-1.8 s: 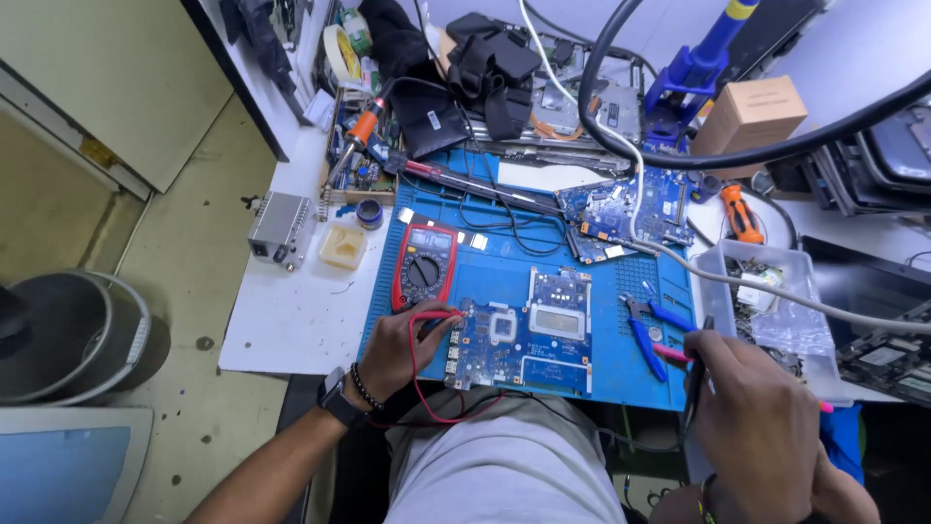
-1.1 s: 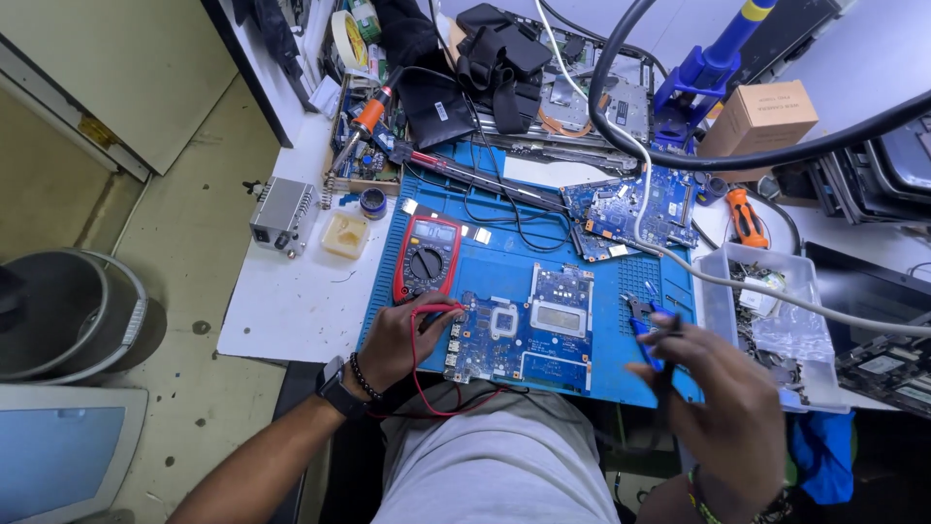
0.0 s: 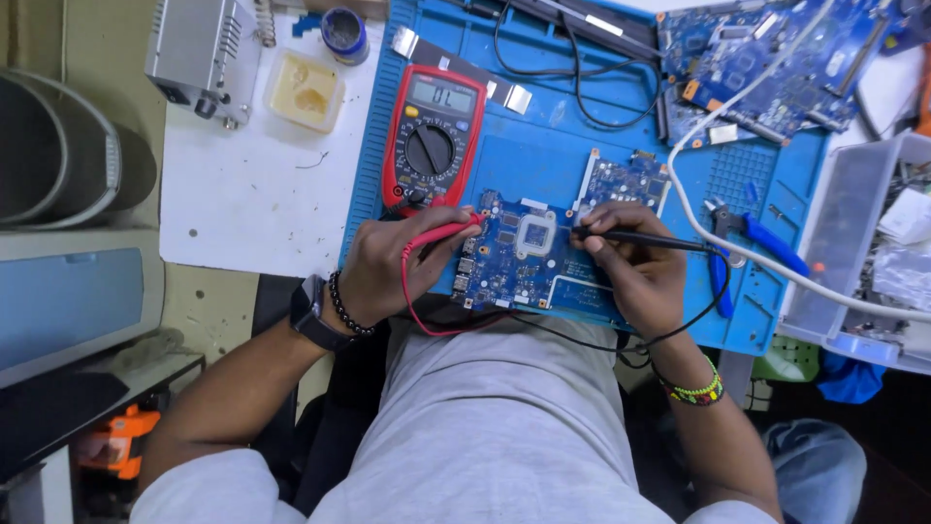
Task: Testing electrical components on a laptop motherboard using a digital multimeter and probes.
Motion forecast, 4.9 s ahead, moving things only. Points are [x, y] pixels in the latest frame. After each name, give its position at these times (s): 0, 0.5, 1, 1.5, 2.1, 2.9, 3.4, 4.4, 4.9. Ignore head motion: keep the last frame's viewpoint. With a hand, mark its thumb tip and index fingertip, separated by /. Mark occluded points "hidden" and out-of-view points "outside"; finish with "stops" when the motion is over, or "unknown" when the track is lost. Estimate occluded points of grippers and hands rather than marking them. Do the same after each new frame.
left hand: [475, 225]/[479, 213] [471, 233]/[475, 221] [458, 236]/[463, 220] stops

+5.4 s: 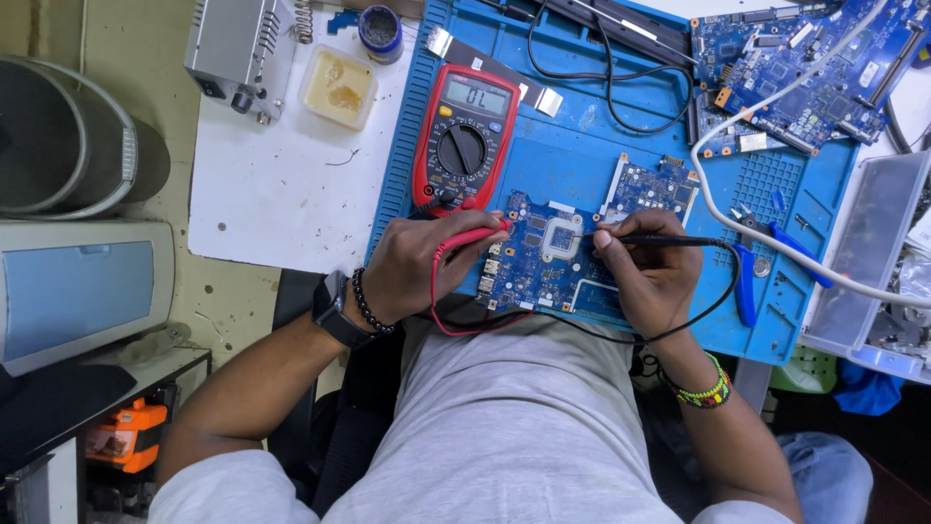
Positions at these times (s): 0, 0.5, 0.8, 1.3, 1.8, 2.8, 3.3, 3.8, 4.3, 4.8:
black multimeter probe: [650, 240] [648, 252] [631, 273] [625, 276] stops
right hand: [604, 232]/[617, 234] [600, 243]/[614, 250] [575, 275]/[588, 276] [573, 277]/[582, 278] stops

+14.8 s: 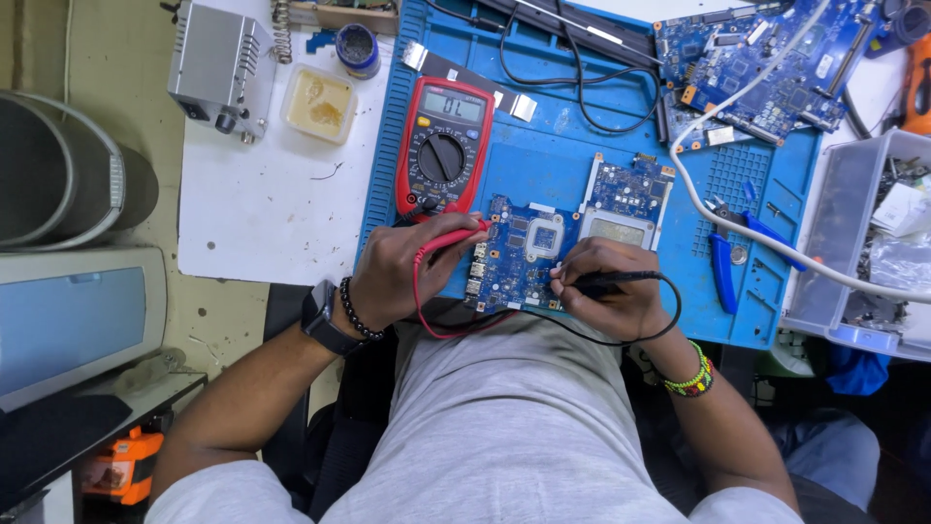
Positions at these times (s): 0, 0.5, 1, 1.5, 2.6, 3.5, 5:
black multimeter probe: [607, 278] [700, 236] [709, 200] [713, 188] [706, 195] [707, 195] [698, 200]
right hand: [553, 281]/[561, 283] [657, 223]/[664, 224] [664, 195]/[675, 180] [662, 182]/[668, 182] stops

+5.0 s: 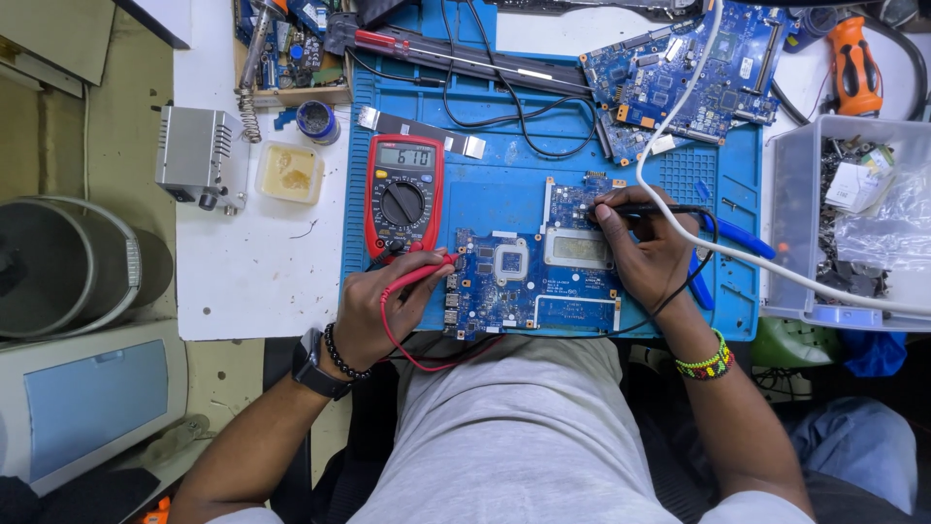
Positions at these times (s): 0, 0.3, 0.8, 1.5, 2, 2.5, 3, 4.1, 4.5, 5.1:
red multimeter probe: [419, 272] [419, 271] [419, 273] [454, 310] [506, 264] [517, 260] [514, 257] [432, 276] stops
black multimeter probe: [643, 210] [643, 210] [643, 211] [649, 211] [649, 214] [664, 209] [668, 209] [675, 206] stops
left hand: [448, 267]/[449, 256] [448, 267]/[449, 256] [447, 266]/[448, 255] [452, 297]/[467, 281] [507, 296]/[506, 270] [517, 291]/[513, 268] [518, 286]/[516, 264] [458, 273]/[457, 264] stops
right hand: [605, 203]/[612, 201] [607, 203]/[610, 201] [605, 204]/[608, 202] [609, 205]/[617, 201] [607, 202]/[608, 203] [625, 199]/[636, 192] [627, 197]/[642, 193] [639, 197]/[644, 193] [638, 202]/[648, 201] [636, 203]/[642, 205]

